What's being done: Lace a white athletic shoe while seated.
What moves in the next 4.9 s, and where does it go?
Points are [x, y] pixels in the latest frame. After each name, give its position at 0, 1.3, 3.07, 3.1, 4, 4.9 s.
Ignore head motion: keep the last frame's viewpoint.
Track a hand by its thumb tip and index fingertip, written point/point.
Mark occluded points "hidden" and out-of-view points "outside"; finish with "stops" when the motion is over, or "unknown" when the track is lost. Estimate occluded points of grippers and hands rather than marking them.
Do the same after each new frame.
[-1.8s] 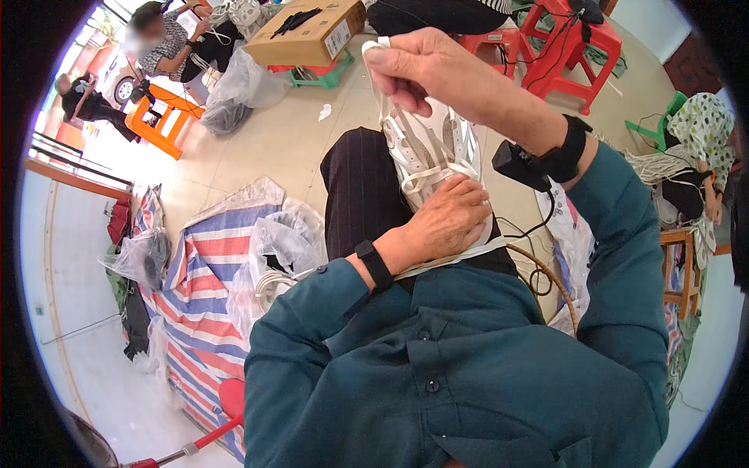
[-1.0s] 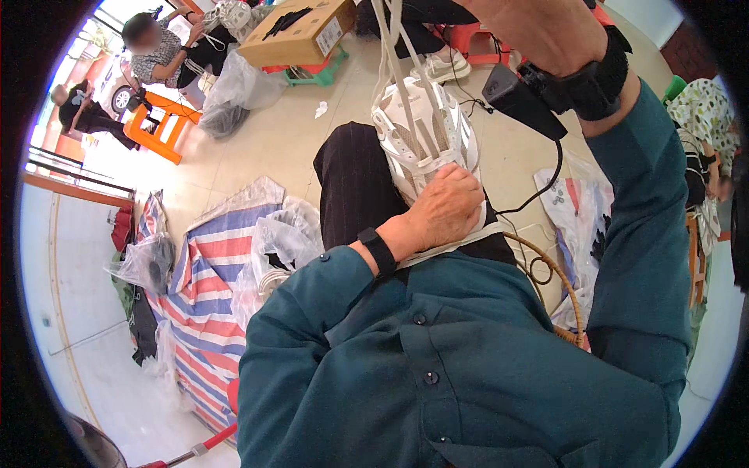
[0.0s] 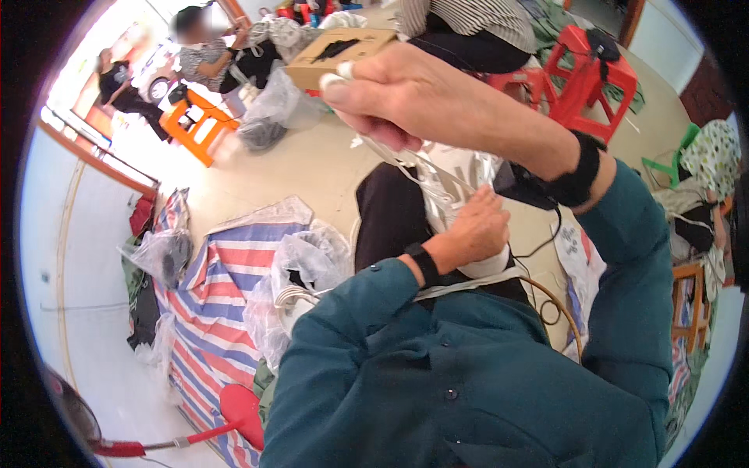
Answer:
white athletic shoe: [459, 193] [468, 201] [468, 201] [468, 201] [480, 214] [497, 217]
white flat shoelace: [396, 158] [421, 128] [417, 209] [416, 210] [448, 209] [447, 210]
left hand: [502, 232]/[497, 225] [446, 226]/[456, 218] [286, 229]/[292, 227] [294, 235]/[299, 233] [384, 196]/[389, 182] [407, 191]/[412, 178]
right hand: [317, 90]/[376, 131] [369, 11]/[388, 66] [533, 136]/[530, 138] [519, 133]/[516, 134] [474, 150]/[465, 144] [495, 175]/[495, 148]

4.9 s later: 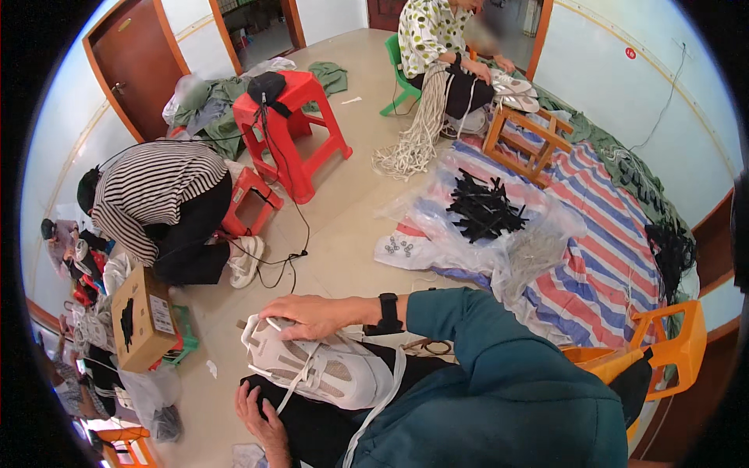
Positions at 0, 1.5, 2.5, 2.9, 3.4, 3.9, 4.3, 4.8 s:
left hand: [265, 402]/[257, 390] [275, 394]/[262, 384] [331, 456]/[325, 455] [336, 447]/[325, 444] [351, 444]/[348, 441] [356, 438]/[356, 437] stops
right hand: [282, 339]/[262, 318] [312, 318]/[281, 313] [316, 311]/[283, 308] unknown

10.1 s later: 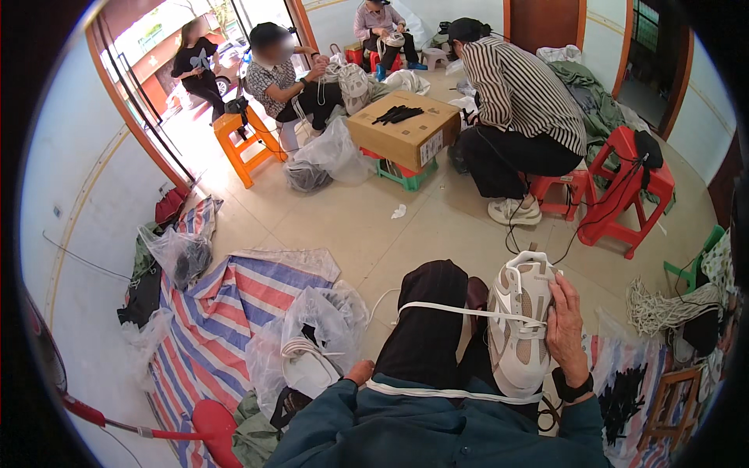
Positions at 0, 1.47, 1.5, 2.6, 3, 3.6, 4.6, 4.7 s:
left hand: [373, 367]/[375, 368] [467, 326]/[477, 308] [472, 330]/[484, 312] [398, 304]/[405, 297] [388, 296]/[393, 288] [420, 313]/[428, 296] [406, 311]/[411, 306] [390, 310]/[393, 305]
right hand: [555, 311]/[553, 283] [545, 310]/[544, 284] [543, 311]/[542, 285] [537, 328]/[545, 321] [543, 330]/[545, 321] [561, 303]/[563, 295] [580, 305]/[581, 299] [587, 308]/[586, 306]

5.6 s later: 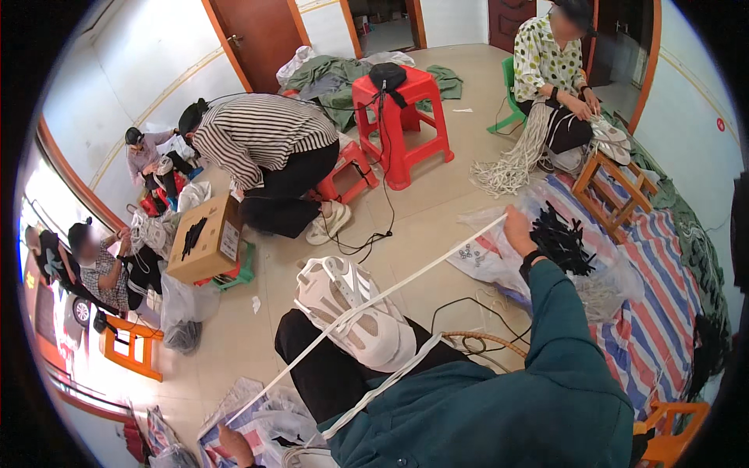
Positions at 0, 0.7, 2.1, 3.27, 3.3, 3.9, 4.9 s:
left hand: [229, 428]/[224, 423] outside/[212, 465] outside [320, 323]/[323, 322] [321, 324]/[323, 321] [326, 328]/[326, 324] [335, 323]/[333, 314]
right hand: [508, 215]/[506, 213] [568, 203]/[569, 201] [602, 212]/[606, 210] [364, 290]/[361, 286] [364, 291]/[360, 286] [356, 293]/[355, 287] [362, 292]/[366, 287]

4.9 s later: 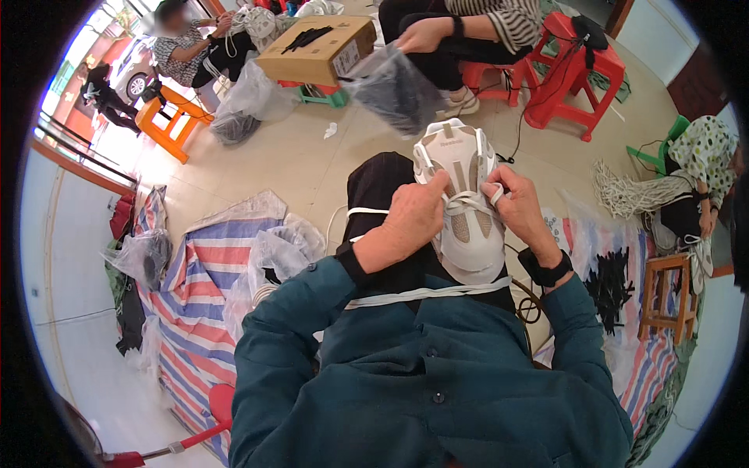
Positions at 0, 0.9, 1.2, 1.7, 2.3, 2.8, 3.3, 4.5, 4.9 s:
white athletic shoe: [461, 202] [467, 202] [470, 203] [478, 210] [488, 211] [493, 211] [519, 185] [524, 178] [525, 184]
white flat shoelace: [462, 200] [462, 201] [463, 201] [460, 203] [443, 219] [443, 220] [382, 202] [382, 201] [436, 220]
left hand: [437, 197]/[442, 187] [440, 198]/[431, 200] [434, 204]/[429, 201] [446, 197]/[447, 179] [440, 213]/[443, 193] [447, 213]/[446, 205] [464, 198]/[459, 193] [460, 203]/[460, 191] [296, 244]/[297, 246]
right hand: [484, 187]/[490, 186] [488, 187]/[491, 186] [497, 189]/[494, 183] [483, 184]/[479, 176] [501, 196]/[495, 192] [499, 198]/[495, 192] [497, 185]/[495, 183] [475, 155]/[487, 164] [480, 164]/[490, 171]

